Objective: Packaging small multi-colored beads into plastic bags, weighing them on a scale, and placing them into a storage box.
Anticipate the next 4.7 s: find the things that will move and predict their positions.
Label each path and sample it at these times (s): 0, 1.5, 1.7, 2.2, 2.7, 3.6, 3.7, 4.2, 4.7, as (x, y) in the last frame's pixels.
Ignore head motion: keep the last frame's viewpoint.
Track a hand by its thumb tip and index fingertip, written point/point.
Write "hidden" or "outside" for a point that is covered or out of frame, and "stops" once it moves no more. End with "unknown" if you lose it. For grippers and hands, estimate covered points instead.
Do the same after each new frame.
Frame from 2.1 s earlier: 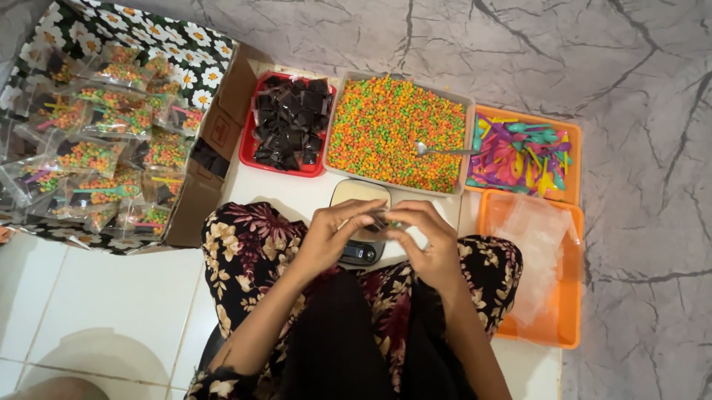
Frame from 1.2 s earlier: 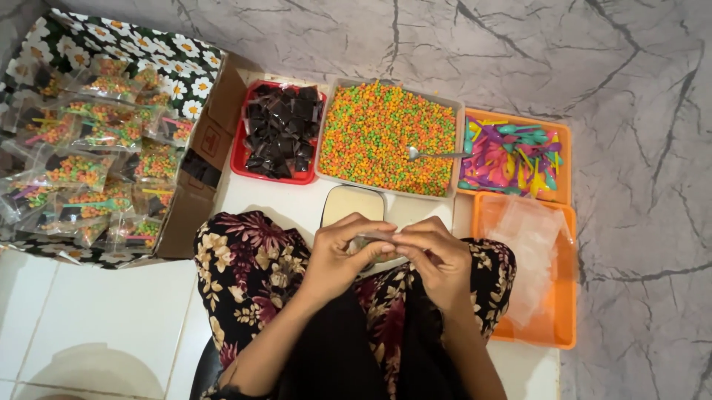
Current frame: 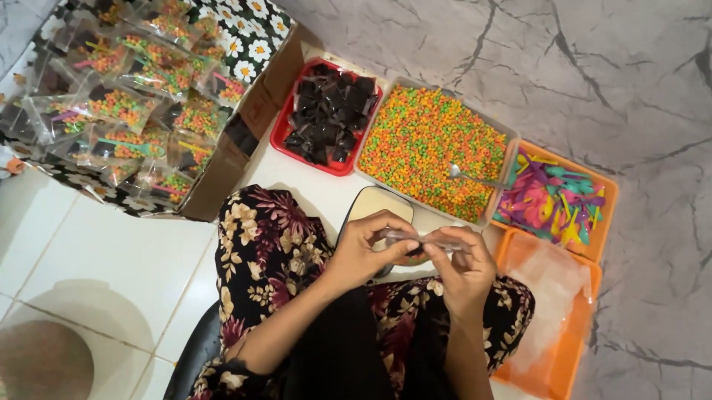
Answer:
clear bag of beads with teal spoon: (414, 247) (399, 232) (402, 235) (325, 215) (141, 150) hidden hidden hidden hidden
left hand: (416, 246)/(415, 234) (398, 232)/(397, 220) (402, 231)/(401, 222) (315, 197)/(321, 192) (102, 163)/(97, 159) (296, 195)/(289, 185) (328, 220)/(318, 205) (324, 227)/(323, 215) (345, 230)/(344, 215)
right hand: (425, 244)/(442, 229) (407, 228)/(424, 223) (408, 230)/(426, 226) (440, 215)/(453, 197) (440, 229)/(443, 225) (435, 236)/(438, 228) (438, 235)/(445, 226) (591, 308)/(601, 305) (537, 323)/(560, 336)

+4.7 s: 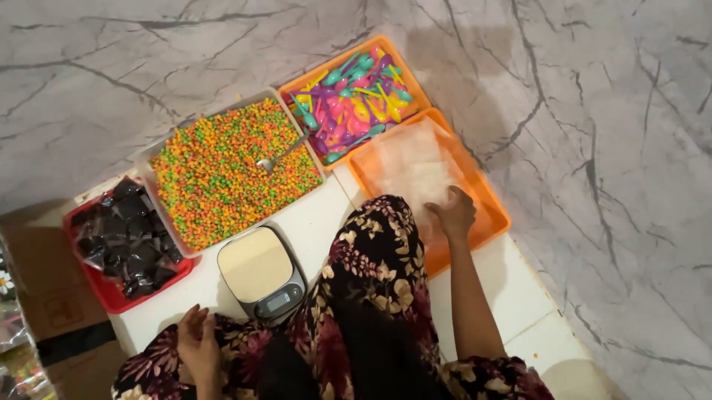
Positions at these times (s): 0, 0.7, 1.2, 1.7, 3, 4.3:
clear plastic zip bag: (428, 200) (346, 205) (308, 253) (285, 280) (264, 246) (275, 234)
left hand: (207, 318)/(197, 306) (329, 257)/(332, 228) (316, 258)/(291, 232) (310, 304)/(298, 247) (283, 247)/(263, 238) (289, 248)/(269, 218)
right hand: (423, 201)/(451, 187) (363, 199)/(367, 181) (327, 250)/(327, 238) (287, 290)/(299, 289) (307, 121)/(307, 96) (302, 199)/(314, 186)

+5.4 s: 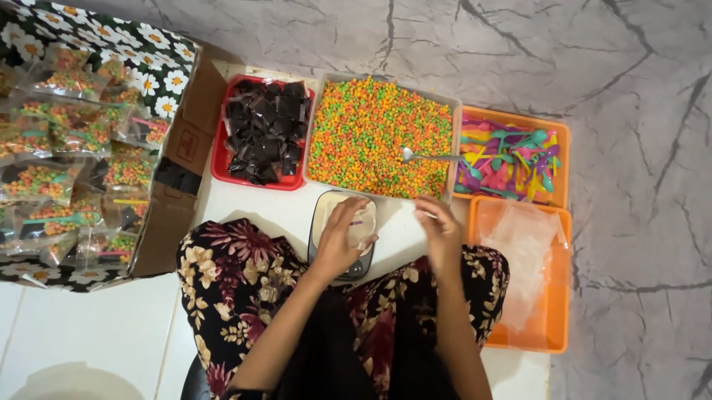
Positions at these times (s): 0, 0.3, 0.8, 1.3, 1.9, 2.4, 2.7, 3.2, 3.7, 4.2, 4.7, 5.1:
clear plastic zip bag: (358, 226) (351, 215) (336, 194) (358, 161) (382, 154) (350, 155) (355, 152) (388, 148) (352, 147) (368, 142) (387, 138) (373, 160)
small purple plastic spoon: (356, 223) (345, 214) (333, 194) hidden hidden hidden hidden hidden hidden hidden hidden hidden
metal spoon: (428, 157) (430, 158) (415, 157) (418, 143) (426, 139) (408, 178) (413, 152) (420, 140) (416, 164) (434, 138) (447, 136) (432, 185)
left hand: (375, 238)/(368, 202) (367, 230)/(353, 195) (355, 207)/(336, 173) (375, 182)/(354, 140) (395, 172)/(378, 133) (373, 168)/(349, 136) (374, 171)/(353, 133) (403, 159)/(390, 126) (362, 140)/(339, 118) (385, 161)/(365, 122) (401, 156)/(388, 118) (350, 131)/(376, 126)
right hand: (414, 212)/(414, 204) (453, 182)/(469, 172) (432, 148)/(424, 146) (462, 131)/(453, 125) (446, 142)/(447, 126) (422, 172)/(425, 161) (445, 145)/(451, 134) (433, 132)/(434, 111) (438, 160)/(442, 151) (473, 129)/(483, 115) (487, 135)/(499, 118) (456, 187)/(464, 180)

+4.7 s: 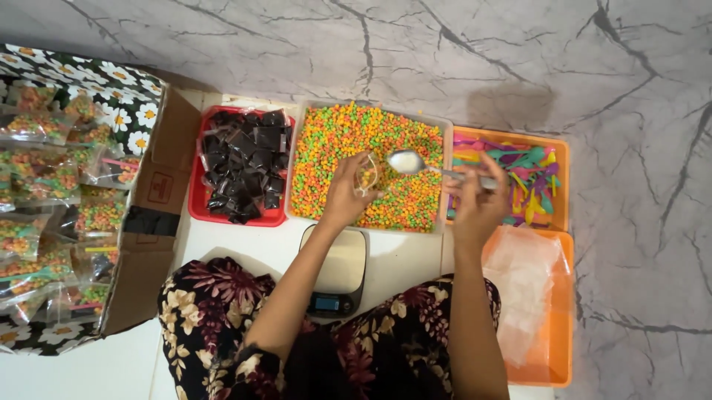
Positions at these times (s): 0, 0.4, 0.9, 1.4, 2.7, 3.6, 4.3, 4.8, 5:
clear plastic zip bag: (366, 176) (350, 203) (348, 262) (351, 271) (337, 268) (325, 248) (279, 216) (269, 213) (272, 214)
small purple plastic spoon: hidden hidden hidden (358, 277) (344, 274) hidden hidden hidden hidden
metal spoon: (432, 169) (422, 209) (414, 208) stops
left hand: (382, 192)/(367, 152) (322, 175)/(354, 163) (356, 252)/(359, 236) (268, 269)/(266, 259) (272, 275)/(274, 287) (259, 255)/(262, 266) (253, 195)/(253, 191) (253, 204)/(247, 194) (244, 193)/(240, 192)
right hand: (472, 173)/(485, 155) (446, 215)/(454, 207) (360, 261)/(366, 230) (376, 265)/(397, 243) (375, 269)/(386, 255) (358, 254)/(361, 245) (305, 220)/(304, 212) (292, 215)/(291, 210) (295, 215)/(293, 209)

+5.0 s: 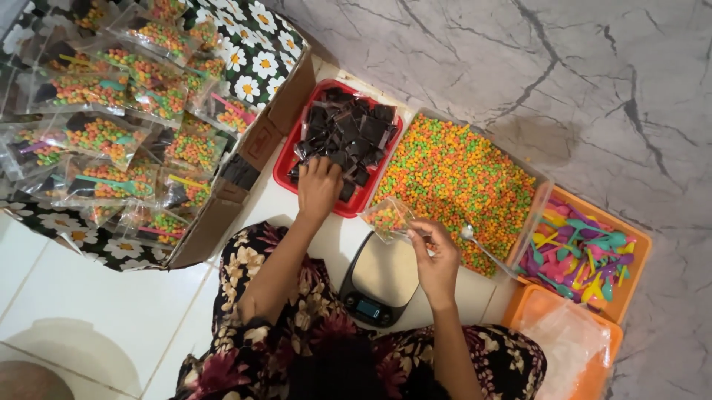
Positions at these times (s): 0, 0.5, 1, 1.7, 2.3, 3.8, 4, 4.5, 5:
clear plastic zip bag: (390, 219) (400, 250) (437, 346) (458, 374) (457, 365) (444, 391) outside outside outside
small dark brown sachet: (325, 174) (410, 236) (466, 342) (481, 380) (452, 359) (452, 395) outside hidden hidden
left hand: (339, 176)/(337, 174) (397, 228)/(399, 222) (456, 330)/(461, 327) (477, 372)/(478, 369) (456, 353)/(446, 352) outside/(461, 373) outside/(471, 388) outside outside
right hand: (410, 227)/(411, 221) (412, 258)/(415, 251) (454, 354)/(456, 353) (474, 382)/(479, 383) (466, 373)/(468, 379) outside outside outside outside

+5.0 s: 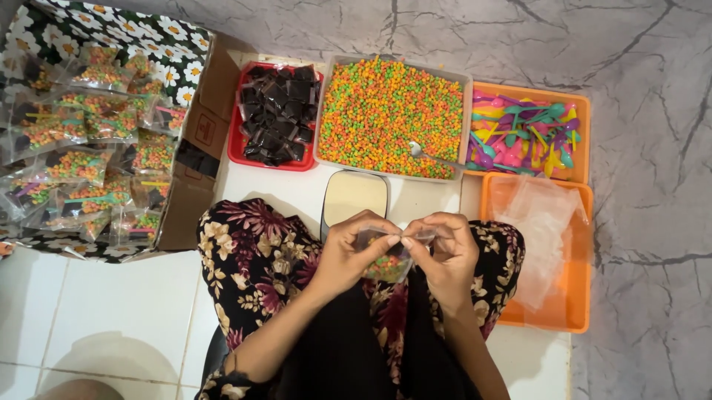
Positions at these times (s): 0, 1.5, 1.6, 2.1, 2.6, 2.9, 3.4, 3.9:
clear plastic zip bag: (389, 256) (402, 233) (402, 232) (403, 232) (329, 219) (223, 228) (126, 179) (37, 82)
small dark brown sachet: hidden hidden hidden hidden (320, 210) (205, 223) (106, 178) (24, 76)
left hand: (398, 242)/(400, 234) (403, 235)/(396, 227) (400, 235)/(394, 225) (401, 235)/(395, 227) (309, 207)/(309, 201) (182, 229)/(185, 218) (86, 195)/(78, 187) (91, 86)/(96, 91)
right hand: (402, 237)/(424, 221) (402, 229)/(436, 227) (404, 229)/(437, 224) (404, 226)/(434, 223) (418, 189)/(438, 167) (430, 192)/(435, 182) (425, 200)/(430, 195) (427, 204)/(435, 200)

